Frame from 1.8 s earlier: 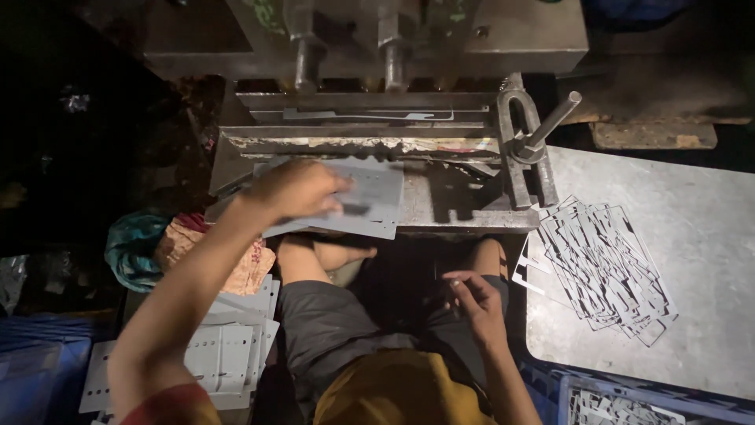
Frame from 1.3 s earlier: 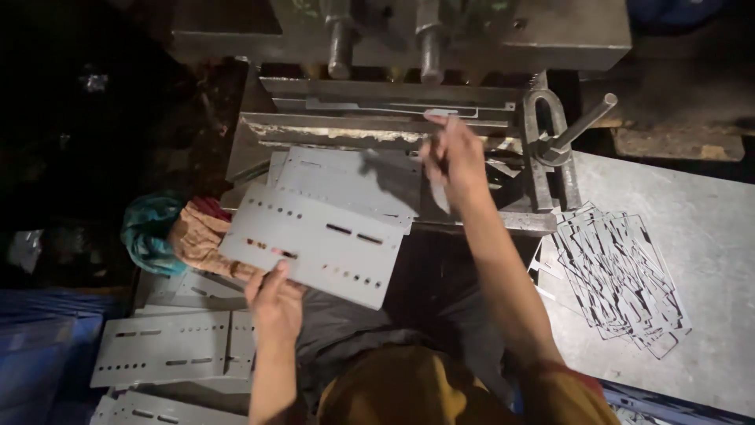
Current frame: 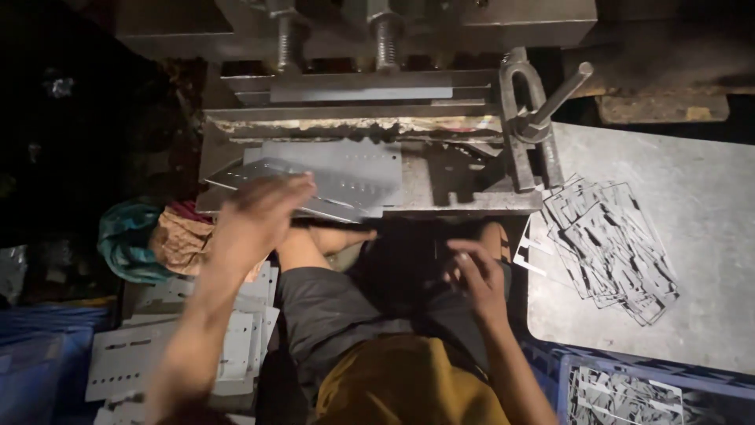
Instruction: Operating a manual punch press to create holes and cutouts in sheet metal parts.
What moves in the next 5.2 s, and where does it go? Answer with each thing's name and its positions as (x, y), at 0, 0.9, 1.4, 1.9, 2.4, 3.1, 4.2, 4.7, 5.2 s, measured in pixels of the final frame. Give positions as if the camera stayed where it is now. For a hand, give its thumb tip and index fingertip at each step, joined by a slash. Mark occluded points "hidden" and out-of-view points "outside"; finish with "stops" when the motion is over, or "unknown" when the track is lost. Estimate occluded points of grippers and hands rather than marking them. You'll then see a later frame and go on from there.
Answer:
perforated gray metal sheet: (361, 92) (402, 238) (428, 267) (315, 173) (679, 220) stops
perforated gray metal sheet: (289, 192) (355, 77) (358, 87) (360, 119) (420, 263) (325, 207) (360, 94) (414, 126) (663, 305)
perforated gray metal sheet: hidden (311, 173) (311, 173) (311, 173) (311, 173) (311, 173) (300, 201) (325, 134) (358, 93)
left hand: (295, 217)/(316, 195) (348, 92)/(365, 103) (387, 250)/(414, 216) (294, 193)/(286, 157) (359, 94)/(381, 111) (295, 229)/(308, 198) (280, 228)/(290, 204) (306, 170)/(315, 160) (355, 193)/(334, 150)
right hand: (463, 255)/(453, 245) (462, 256)/(452, 286) (458, 216)/(461, 230) (430, 121)/(414, 142) (496, 284)/(485, 295) (424, 98)/(407, 109) (494, 260)/(497, 246) (438, 172)/(426, 190) (705, 367)/(667, 362)

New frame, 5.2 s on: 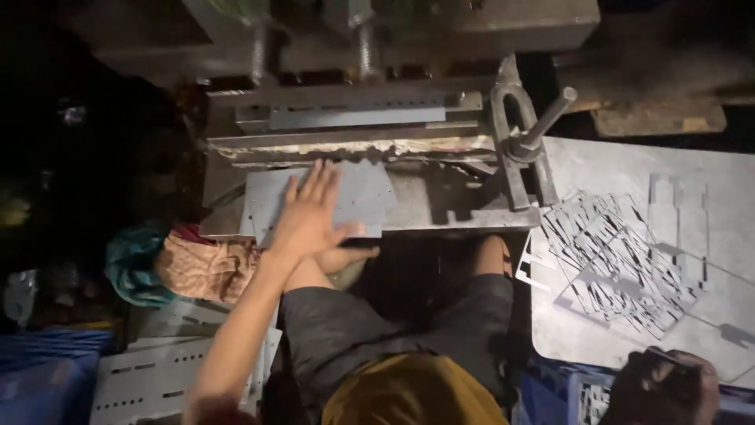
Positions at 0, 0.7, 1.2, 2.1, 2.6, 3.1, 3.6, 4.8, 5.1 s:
perforated gray metal sheet: (357, 117) (357, 117) (417, 242) (465, 292) (455, 292) (343, 253) (363, 101) (339, 118) (357, 112)
perforated gray metal sheet: (319, 201) (309, 213) (313, 204) (353, 106) (354, 107) (354, 107) (407, 249) (428, 288) (422, 296)
left hand: (355, 212)/(334, 171) (319, 250)/(325, 191) (310, 236)/(329, 194) (362, 109)/(387, 126) (426, 253)/(463, 253) (304, 269)/(305, 231) (326, 111)/(345, 106) (324, 160)/(336, 145) (334, 106)/(358, 123)
right hand: (713, 379)/(674, 375) (401, 127)/(387, 121) (484, 264)/(474, 277) (540, 312)/(524, 300) (518, 266)/(498, 271) (406, 161)/(398, 150) (484, 248)/(470, 264) (502, 297)/(495, 315) (497, 304)/(488, 309)

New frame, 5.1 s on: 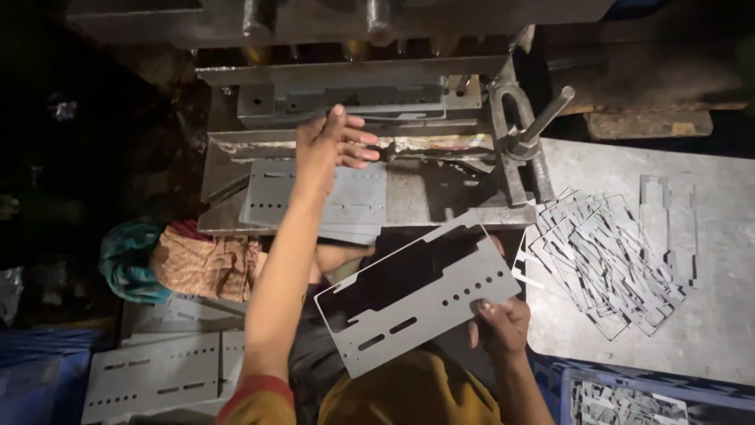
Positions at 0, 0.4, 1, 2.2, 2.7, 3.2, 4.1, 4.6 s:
perforated gray metal sheet: (416, 295) (413, 303) (357, 267) (366, 107) (366, 112) (545, 252) hidden hidden
perforated gray metal sheet: (315, 195) (315, 195) (315, 195) (306, 204) (292, 205) (361, 102) (366, 116) (361, 125)
perforated gray metal sheet: hidden hidden hidden hidden hidden (314, 198) (305, 195) (280, 196)
left hand: (334, 105)/(357, 123) (400, 237)/(427, 237) (320, 276)/(334, 244) (317, 249)/(338, 213) (280, 236)/(281, 228) (348, 109)/(370, 125) (296, 216)/(311, 195) (264, 230)/(269, 220)
right hand: (490, 305)/(481, 309) (484, 302)/(473, 308) (415, 190)/(408, 179) (535, 286)/(528, 279) (422, 122)/(401, 132) (629, 326)/(609, 326) (461, 239)/(442, 253) (418, 134)/(407, 166)

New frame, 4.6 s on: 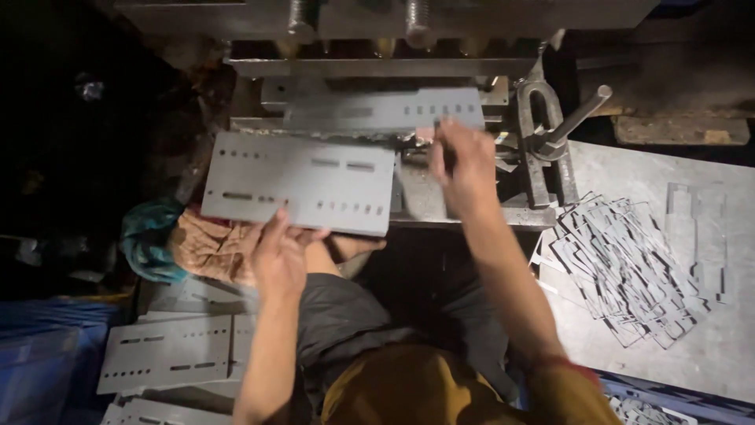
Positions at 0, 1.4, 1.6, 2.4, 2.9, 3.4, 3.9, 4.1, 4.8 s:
perforated gray metal sheet: (385, 113) (323, 221) (314, 178) (387, 96) (387, 96) (414, 141) (662, 305) (703, 294) hidden
perforated gray metal sheet: (300, 182) (390, 100) (395, 121) (445, 273) (370, 250) (316, 158) (391, 88) (393, 101) (393, 101)
perforated gray metal sheet: (336, 175) (336, 175) (336, 175) (336, 175) (336, 175) (336, 175) (336, 175) (336, 175) (326, 231)
left hand: (282, 215)/(288, 205) (293, 246)/(298, 209) (292, 205)/(291, 171) (410, 253)/(440, 239) (341, 260)/(354, 221) (305, 201)/(292, 155) (374, 112)/(388, 120) (389, 191)/(368, 146) (303, 255)/(297, 243)
right hand: (444, 125)/(430, 158) (430, 123)/(423, 118) (444, 142)/(440, 132) (508, 257)/(496, 259) (455, 186)/(449, 188) (477, 189)/(485, 177) (700, 350)/(705, 353) outside/(723, 348) (434, 195)/(424, 185)

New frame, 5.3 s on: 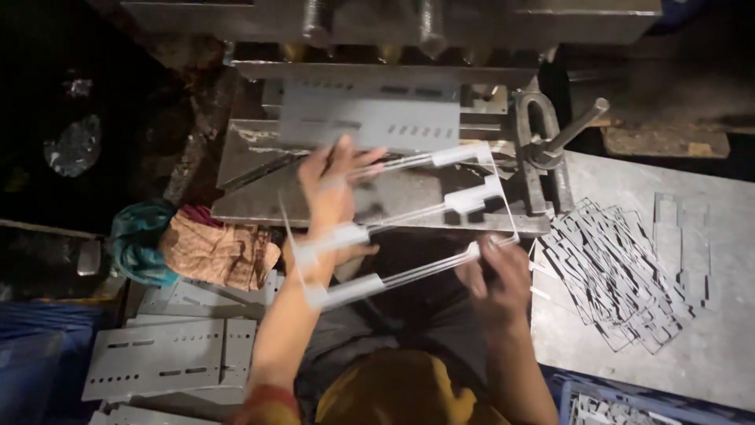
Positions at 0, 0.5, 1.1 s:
perforated gray metal sheet: (399, 227) (702, 293) hidden
perforated gray metal sheet: (369, 113) (389, 108) (389, 108)
left hand: (346, 135)/(367, 146) (394, 186)/(409, 193) (357, 263)/(370, 259)
right hand: (472, 255)/(485, 247) (717, 381)/(678, 363) (414, 134)/(402, 128)

